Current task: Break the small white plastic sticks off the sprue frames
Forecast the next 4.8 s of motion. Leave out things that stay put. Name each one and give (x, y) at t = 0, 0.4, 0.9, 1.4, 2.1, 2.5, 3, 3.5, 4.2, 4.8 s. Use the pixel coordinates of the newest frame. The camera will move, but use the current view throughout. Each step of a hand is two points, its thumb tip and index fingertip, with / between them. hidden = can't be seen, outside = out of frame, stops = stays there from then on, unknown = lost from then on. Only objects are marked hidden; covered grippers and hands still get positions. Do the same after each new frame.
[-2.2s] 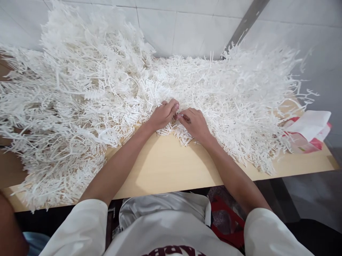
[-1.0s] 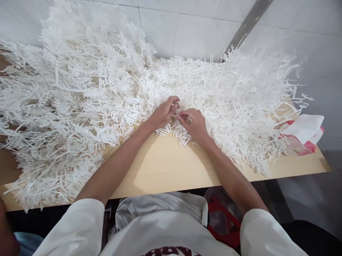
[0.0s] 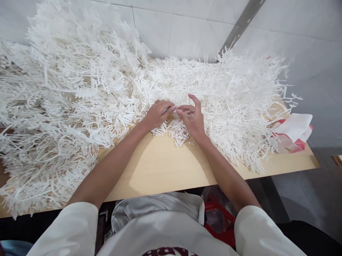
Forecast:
right hand: (178, 111)/(185, 97) (179, 111)/(177, 109) (177, 112)/(179, 113) (175, 116)/(175, 121) (176, 113)/(177, 112) (169, 127)/(173, 133) (176, 114)/(175, 112) (169, 126)/(173, 130) (175, 115)/(174, 112) (183, 108)/(183, 112)

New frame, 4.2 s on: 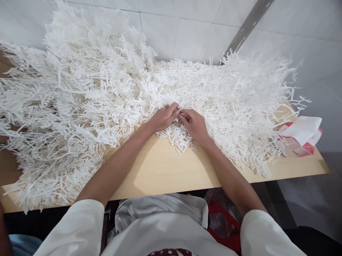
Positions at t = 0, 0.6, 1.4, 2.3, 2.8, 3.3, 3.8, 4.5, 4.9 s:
left hand: (179, 111)/(177, 114) (178, 111)/(180, 110) (177, 111)/(178, 114) (180, 112)/(181, 106) (182, 114)/(181, 108) (183, 117)/(182, 108) (182, 114)/(184, 111) (181, 114)/(178, 115) (178, 108)/(177, 109)
right hand: (180, 116)/(178, 114) (188, 109)/(188, 114) (182, 116)/(181, 109) (183, 114)/(182, 107) (183, 114)/(181, 112) (187, 114)/(184, 107) (188, 114)/(185, 108) (184, 116)/(185, 120) (183, 119)/(180, 116)

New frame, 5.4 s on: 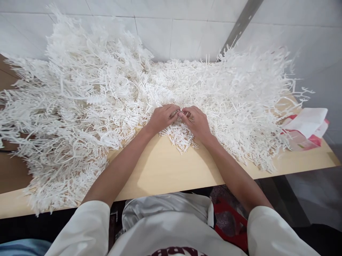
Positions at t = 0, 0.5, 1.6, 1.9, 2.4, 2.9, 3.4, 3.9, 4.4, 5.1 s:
left hand: (178, 113)/(179, 111) (178, 115)/(177, 117) (179, 113)/(180, 111) (175, 111)/(175, 113) (178, 114)/(178, 111) (179, 114)/(180, 111) (176, 116)/(177, 113) (177, 115)/(174, 117) (173, 115)/(175, 113) (178, 115)/(174, 116)
right hand: (180, 115)/(180, 113) (182, 116)/(187, 121) (182, 114)/(181, 114) (185, 117)/(182, 118) (180, 115)/(178, 110) (182, 114)/(182, 116) (182, 117)/(185, 122) (180, 125)/(183, 128) (178, 117)/(180, 112) (183, 116)/(180, 114)

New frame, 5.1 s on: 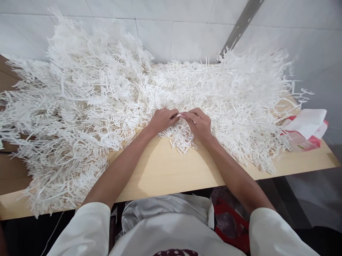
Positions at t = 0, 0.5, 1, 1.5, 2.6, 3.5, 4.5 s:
left hand: (178, 116)/(174, 117) (177, 114)/(172, 117) (179, 114)/(174, 115) (180, 114)/(174, 120) (174, 111)/(177, 103) (182, 114)/(180, 113) (179, 112)/(177, 113)
right hand: (183, 117)/(180, 115) (174, 129)/(171, 128) (179, 117)/(178, 115) (182, 120)/(180, 122) (180, 115)/(181, 108) (185, 114)/(186, 117) (180, 128)/(174, 128)

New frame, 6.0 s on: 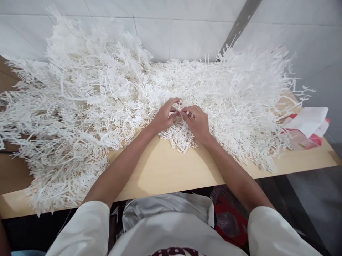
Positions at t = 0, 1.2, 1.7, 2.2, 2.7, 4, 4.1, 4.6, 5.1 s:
small white plastic sprue piece: (179, 110) (185, 112) (181, 118) (179, 115) (180, 120) (183, 116) (175, 113) (182, 110) (182, 111)
left hand: (179, 111)/(182, 102) (188, 114)/(183, 113) (180, 120)/(179, 123) (177, 114)/(176, 116) (174, 119)/(173, 121) (177, 116)/(176, 119) (173, 113)/(173, 115) (183, 109)/(183, 110) (186, 115)/(182, 113)
right hand: (181, 113)/(181, 110) (183, 112)/(185, 112) (181, 118)/(184, 121) (180, 117)/(184, 120) (183, 117)/(186, 125) (185, 119)/(189, 123) (186, 119)/(189, 122) (181, 114)/(179, 109) (184, 110)/(185, 113)

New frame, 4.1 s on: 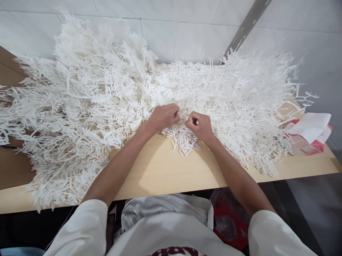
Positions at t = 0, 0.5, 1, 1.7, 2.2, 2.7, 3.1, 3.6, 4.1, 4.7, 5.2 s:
small white plastic sprue piece: (178, 114) (185, 111) (185, 112) (187, 117) (180, 110) (181, 116) (178, 110) (179, 115) (183, 117) (179, 113) (176, 108)
left hand: (176, 114)/(176, 116) (186, 111)/(187, 112) (189, 117)/(185, 114) (186, 119)/(185, 121) (181, 110)/(177, 113) (182, 114)/(181, 116) (181, 111)/(180, 113) (181, 110)/(180, 112) (181, 112)/(180, 114) (181, 108)/(179, 110) (177, 103)/(175, 108)
right hand: (189, 120)/(192, 124) (184, 116)/(183, 111) (188, 112)/(188, 115) (190, 121)/(192, 124) (185, 115)/(182, 110) (183, 120)/(184, 124) (185, 126)/(187, 130) (180, 117)/(180, 116) (185, 122)/(187, 127) (181, 117)/(180, 117) (185, 118)/(182, 116)

